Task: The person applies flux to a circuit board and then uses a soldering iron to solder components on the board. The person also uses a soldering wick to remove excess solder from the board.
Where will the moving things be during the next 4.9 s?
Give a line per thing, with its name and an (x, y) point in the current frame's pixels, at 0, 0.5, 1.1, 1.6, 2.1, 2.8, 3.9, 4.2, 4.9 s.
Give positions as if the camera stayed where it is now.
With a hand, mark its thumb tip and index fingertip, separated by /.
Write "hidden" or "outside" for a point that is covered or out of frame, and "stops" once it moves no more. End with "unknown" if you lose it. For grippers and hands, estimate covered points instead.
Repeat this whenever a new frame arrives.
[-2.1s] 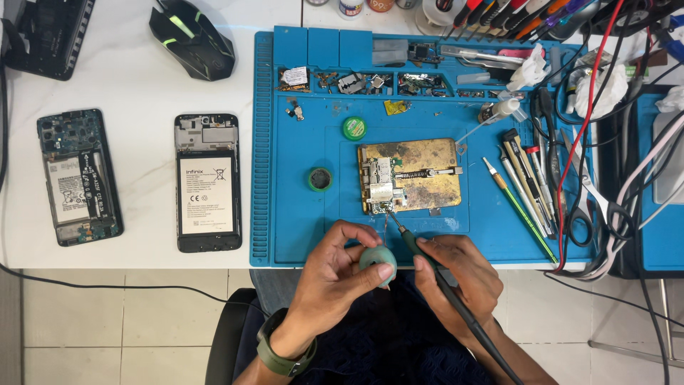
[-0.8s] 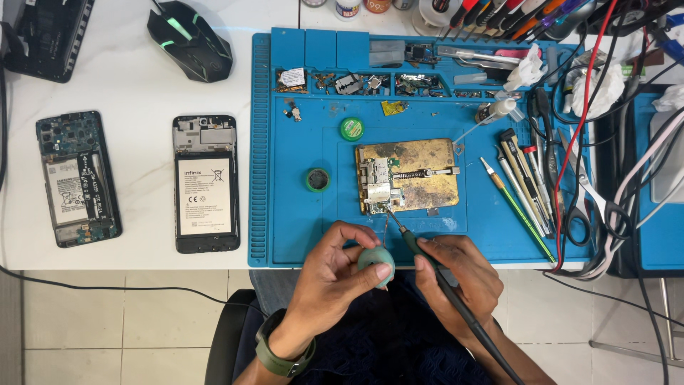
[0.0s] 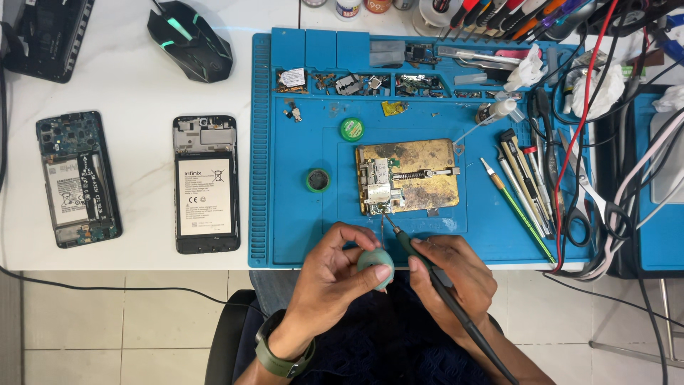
left hand: (382, 271)/(373, 251) (380, 272)/(371, 251) (379, 271)/(371, 251) (378, 271)/(371, 251) (378, 267)/(368, 250) (378, 260)/(379, 241) (379, 262)/(372, 242) (381, 261)/(359, 245) (379, 262)/(359, 248)

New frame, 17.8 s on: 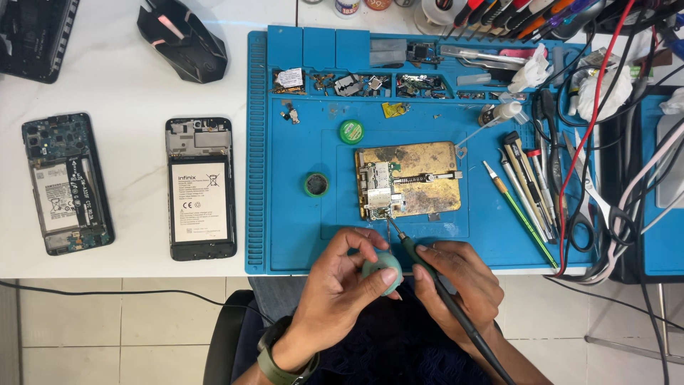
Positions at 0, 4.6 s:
green solder wire spool: (382, 273) (281, 222)
left hand: (389, 273)/(376, 263) (290, 230)/(282, 224)
right hand: (413, 269)/(422, 250) outside

